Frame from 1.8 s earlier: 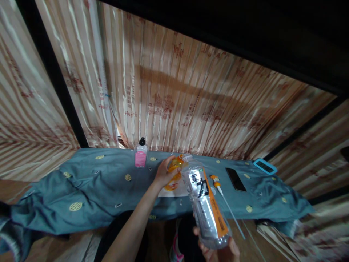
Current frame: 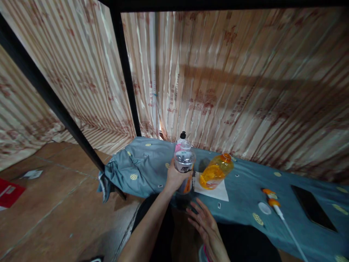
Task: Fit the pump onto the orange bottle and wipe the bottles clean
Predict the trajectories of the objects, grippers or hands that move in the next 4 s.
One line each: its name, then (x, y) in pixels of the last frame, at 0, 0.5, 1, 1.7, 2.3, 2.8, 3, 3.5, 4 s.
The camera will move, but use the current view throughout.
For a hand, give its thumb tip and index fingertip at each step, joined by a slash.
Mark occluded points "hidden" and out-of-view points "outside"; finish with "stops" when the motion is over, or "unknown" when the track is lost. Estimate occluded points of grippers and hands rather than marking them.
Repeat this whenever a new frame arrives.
large clear plastic bottle with orange and silver label: (184, 169) (183, 163) (180, 160) (179, 162) (178, 163) (176, 163) (176, 164) (176, 163) (179, 164)
orange pump with white tube: (275, 205) (275, 205) (275, 205) (273, 198) (273, 198) (274, 197) (275, 200) (275, 201) (274, 206)
left hand: (191, 172)/(182, 160) (189, 168)/(179, 155) (187, 166)/(176, 152) (186, 172)/(173, 155) (179, 177)/(168, 160) (182, 171)/(171, 156) (181, 172)/(172, 159) (180, 174)/(167, 159) unknown
right hand: (200, 214)/(198, 201) (202, 215)/(199, 203) (254, 221)/(254, 214) (267, 199)/(276, 203) (266, 198)/(276, 202) (267, 198)/(276, 202) (267, 199)/(277, 203) (268, 200)/(278, 206) (273, 208)/(280, 210)

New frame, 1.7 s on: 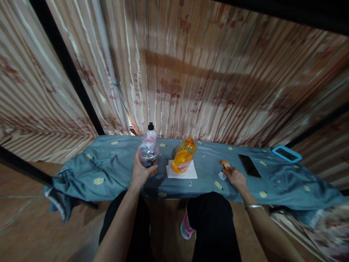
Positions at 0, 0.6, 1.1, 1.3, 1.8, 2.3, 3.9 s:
orange pump with white tube: (227, 168) (228, 168) (228, 167) (229, 169) (229, 169) (228, 173) (233, 111)
left hand: (156, 164)/(142, 149) (151, 170)/(138, 155) (153, 163)/(140, 151) (151, 165)/(142, 154) (150, 167)/(136, 155) unknown
right hand: (224, 170)/(229, 171) (223, 169)/(229, 170) (223, 169)/(229, 171) (224, 169)/(230, 171) (224, 170)/(230, 173) (227, 175)/(232, 175) (232, 111)/(232, 108)

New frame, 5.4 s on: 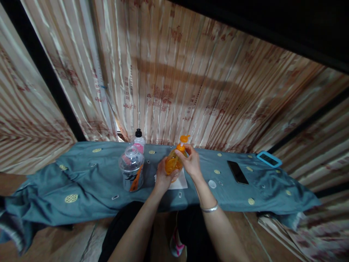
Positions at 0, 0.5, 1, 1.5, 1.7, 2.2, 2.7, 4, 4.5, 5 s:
right hand: (176, 150)/(179, 146) (178, 149)/(180, 145) (177, 148)/(180, 145) (176, 149)/(180, 144) (178, 151)/(178, 144) (178, 150)/(178, 146) (177, 149)/(178, 146) (175, 151)/(181, 145) (191, 175)/(193, 169) (177, 180)/(180, 182)

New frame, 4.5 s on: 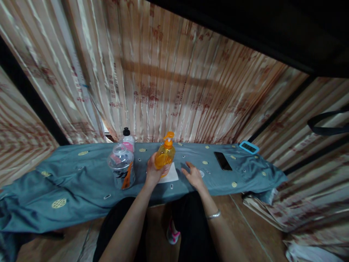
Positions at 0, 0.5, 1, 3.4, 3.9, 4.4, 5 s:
white paper tissue: (169, 175) (166, 177) (179, 179) (175, 154) (172, 150) (176, 163) (174, 184)
right hand: (180, 168)/(183, 163) (168, 174)/(171, 176) (186, 174)/(185, 177) (171, 141)/(167, 143) (160, 150)/(174, 141) (171, 168)/(173, 164) (178, 191)/(174, 181)

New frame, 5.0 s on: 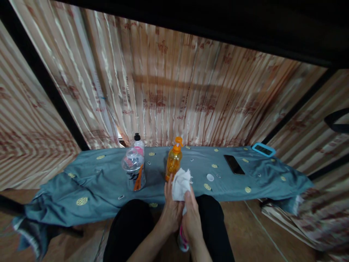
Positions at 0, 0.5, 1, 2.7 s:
white paper tissue: (182, 185) (196, 192) (173, 157) (181, 157)
left hand: (183, 197)/(182, 180) (176, 200)/(171, 181) unknown
right hand: (186, 193)/(183, 184) (209, 181)/(198, 177) (173, 154)/(180, 144) (178, 160)/(188, 150)

